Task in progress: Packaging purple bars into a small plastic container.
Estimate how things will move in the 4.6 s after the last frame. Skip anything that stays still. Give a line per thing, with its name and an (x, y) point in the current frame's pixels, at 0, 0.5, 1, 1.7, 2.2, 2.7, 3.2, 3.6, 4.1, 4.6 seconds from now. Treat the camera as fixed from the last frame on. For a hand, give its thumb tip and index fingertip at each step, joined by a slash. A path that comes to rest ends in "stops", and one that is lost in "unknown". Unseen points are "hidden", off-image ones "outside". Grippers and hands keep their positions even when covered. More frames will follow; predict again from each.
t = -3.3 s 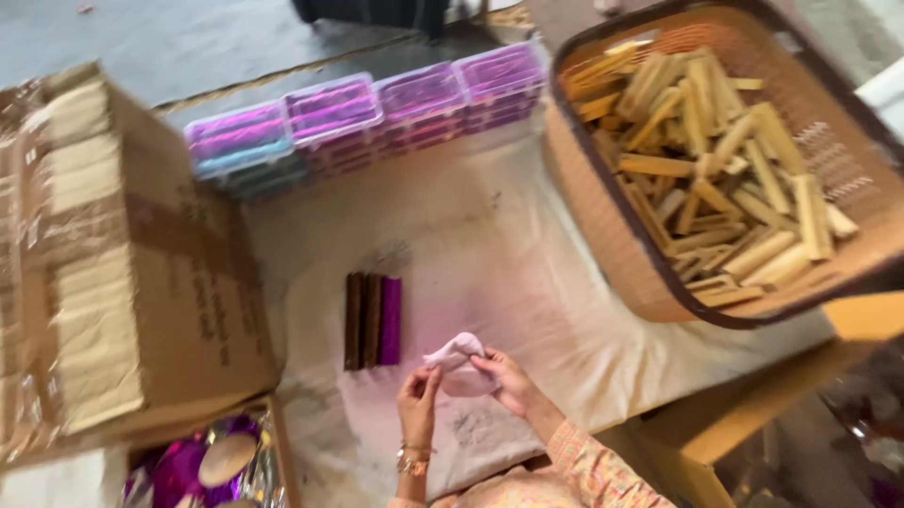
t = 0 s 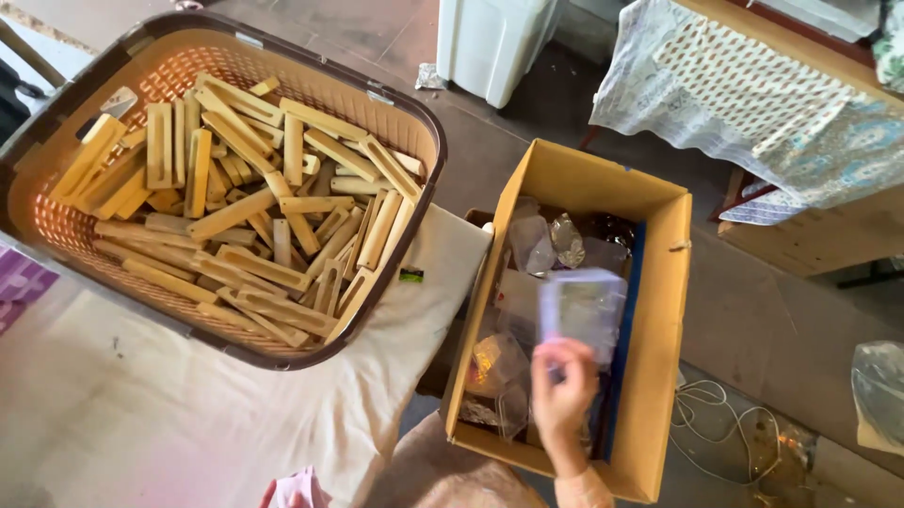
small pink cloth: hidden hidden outside (213, 486) (330, 492) (301, 468) (313, 451) (323, 456) (313, 454) (298, 485)
clear plastic hinged container: (581, 319) outside (277, 479) (287, 454) (314, 452) (292, 452) (302, 468) (305, 451) (287, 451) (293, 452)
right hand: (536, 349)/(542, 349) outside (244, 488)/(255, 469) (333, 484)/(307, 456) (325, 479)/(296, 435) (316, 462)/(294, 442) (319, 446)/(313, 435) (323, 445)/(313, 436) (329, 472)/(317, 452) (312, 488)/(294, 488)

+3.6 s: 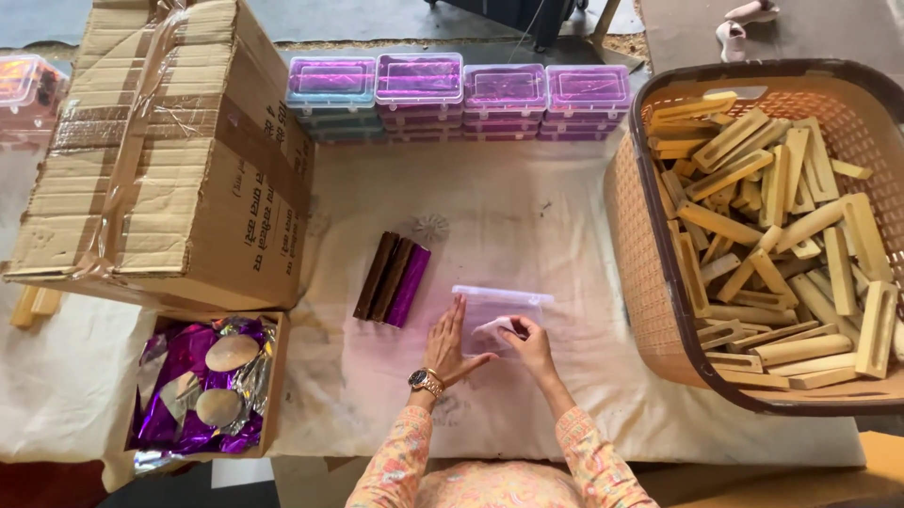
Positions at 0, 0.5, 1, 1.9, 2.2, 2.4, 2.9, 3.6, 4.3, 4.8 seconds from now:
small pink cloth: (493, 333) (500, 326) (470, 327) (486, 323) (469, 324) (467, 327) (464, 333) (461, 322) (496, 314) (466, 318)
left hand: (496, 359)/(458, 297) (491, 358)/(456, 294) (484, 359)/(454, 300) (485, 361)/(450, 299) (485, 361)/(453, 299) (485, 359)/(449, 300) (474, 350)/(448, 298) (480, 353)/(445, 296) stops
right hand: (502, 329)/(502, 318) (496, 345)/(501, 328) (474, 338)/(466, 325) (490, 334)/(482, 325) (480, 327)/(471, 317) (479, 333)/(469, 323) (470, 342)/(464, 333) (473, 332)/(460, 318) (498, 326)/(487, 318) (475, 329)/(464, 317)

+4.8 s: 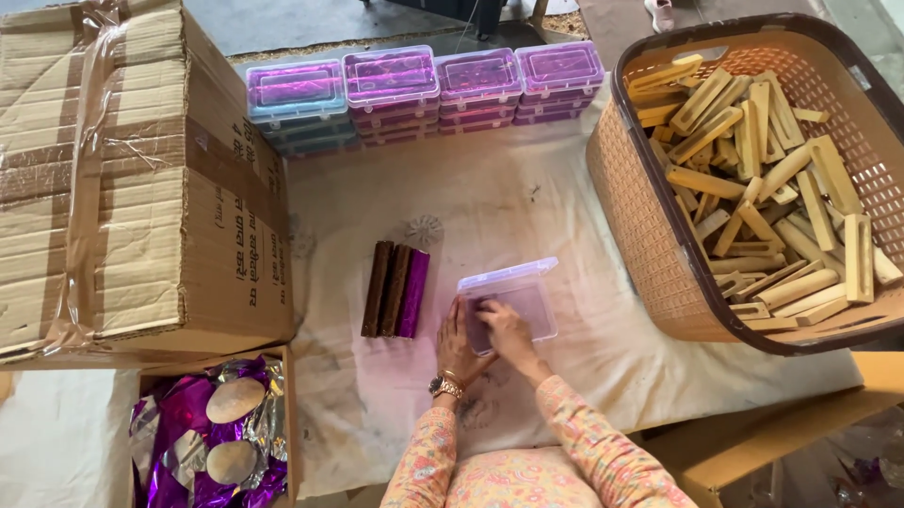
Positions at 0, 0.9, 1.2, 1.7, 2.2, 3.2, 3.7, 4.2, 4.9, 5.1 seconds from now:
small pink cloth: (479, 315) (506, 329) (493, 332) (514, 305) (513, 305) (511, 304) (476, 312) (471, 312) (480, 324) (477, 310)
clear plastic hinged container: (507, 302) (506, 301) (507, 304) (504, 303) (505, 308) (500, 284) stops
left hand: (504, 348)/(457, 296) (506, 351)/(458, 295) (502, 351)/(457, 296) (506, 351)/(458, 295) (505, 349)/(458, 297) (505, 349)/(455, 280) (501, 348)/(453, 281) (488, 336)/(452, 282) (496, 350)/(453, 281) (500, 347)/(452, 282)
right hand: (489, 325)/(476, 314) (515, 331)/(506, 330) (502, 332)/(496, 328) (521, 305)/(511, 295) (520, 305)/(514, 306) (516, 313)/(505, 308) (484, 319)/(471, 311) (476, 324)/(468, 315) (486, 329)/(474, 325) (483, 314)/(473, 308)

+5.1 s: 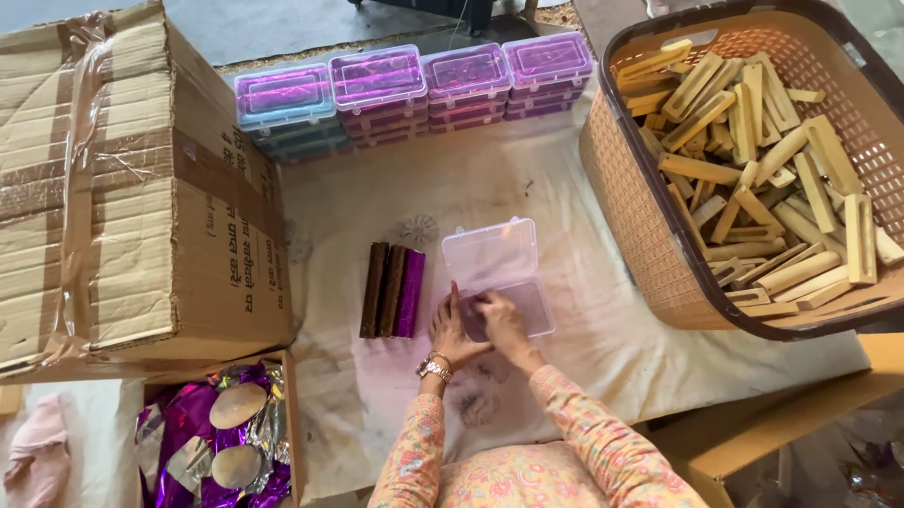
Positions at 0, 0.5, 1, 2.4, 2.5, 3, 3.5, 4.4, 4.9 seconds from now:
small pink cloth: (475, 308) (471, 309) hidden (508, 301) (483, 307) (501, 327) (475, 318) (491, 324) (474, 321)
right hand: (481, 312)/(471, 306) (479, 323)/(467, 313) (528, 317)/(527, 315) (505, 316)/(499, 303) (487, 321)/(481, 308) (514, 333)/(505, 333) (484, 326)/(471, 319) (498, 332)/(489, 328) (484, 324)/(472, 320)

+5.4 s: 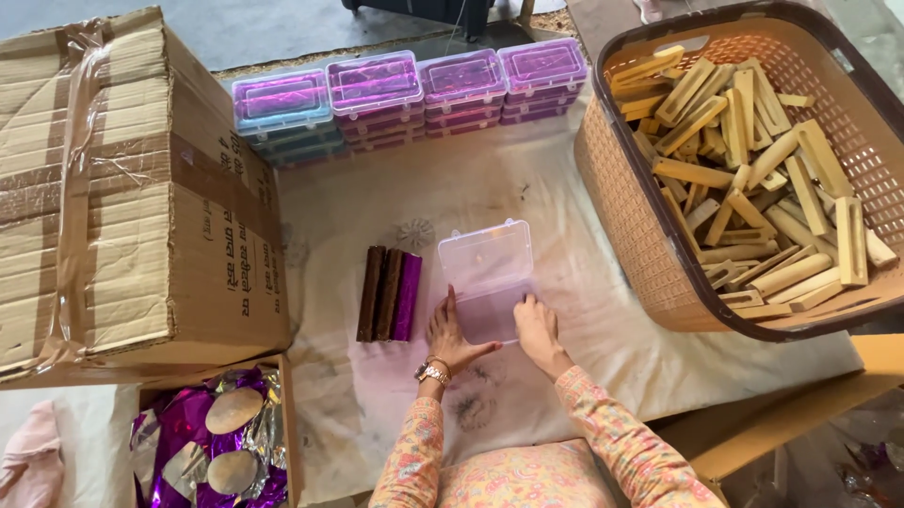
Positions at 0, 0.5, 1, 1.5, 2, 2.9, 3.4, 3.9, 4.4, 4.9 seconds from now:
small pink cloth: (470, 326) (473, 327) (477, 307) (482, 332) (476, 324) (477, 316) (476, 319) (496, 325) (515, 294) (573, 286)
right hand: (522, 321)/(522, 314) (472, 328)/(468, 320) (484, 317)/(472, 310) (491, 338)/(484, 337) (483, 329)/(472, 323) (492, 326)/(480, 320) (484, 322)/(472, 314) (505, 327)/(503, 322) (524, 299)/(517, 294) (559, 298)/(565, 277)

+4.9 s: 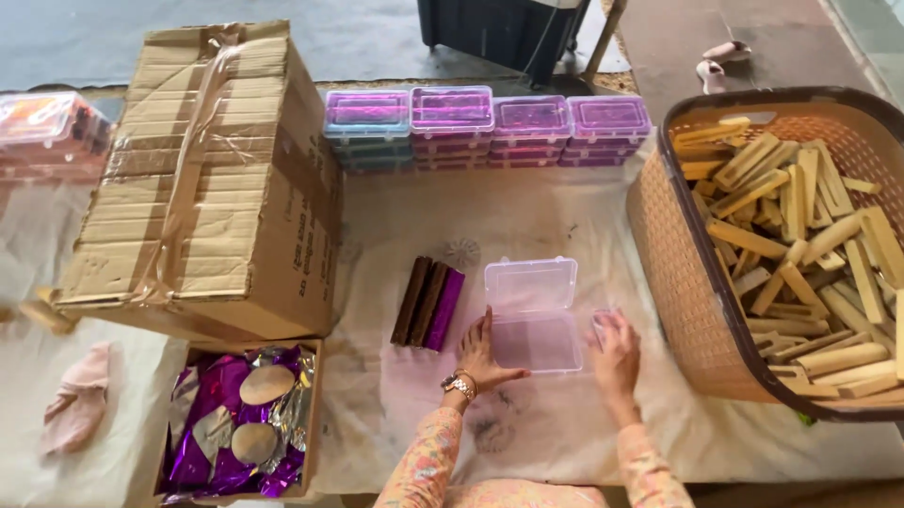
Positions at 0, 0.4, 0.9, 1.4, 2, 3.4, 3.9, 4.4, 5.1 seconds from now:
dark brown foil-lined bar: (411, 299) (411, 299) (411, 299) (423, 279) (410, 278) (408, 278) (506, 332) (540, 357) (563, 340)
left hand: (526, 376)/(484, 305) (527, 379)/(486, 308) (428, 321)/(426, 314) (424, 294)/(411, 270) (414, 290)/(411, 282) (404, 291)/(400, 276) (504, 323)/(504, 307) (547, 346)/(552, 338) (554, 347)/(559, 332)
right hand: (587, 334)/(596, 314) (512, 346)/(529, 303) (517, 345)/(533, 302) (516, 342)/(532, 302) (516, 343)/(532, 302) (520, 341)/(534, 303) (550, 321)/(551, 298) (563, 342)/(564, 331) (586, 344)/(593, 327)

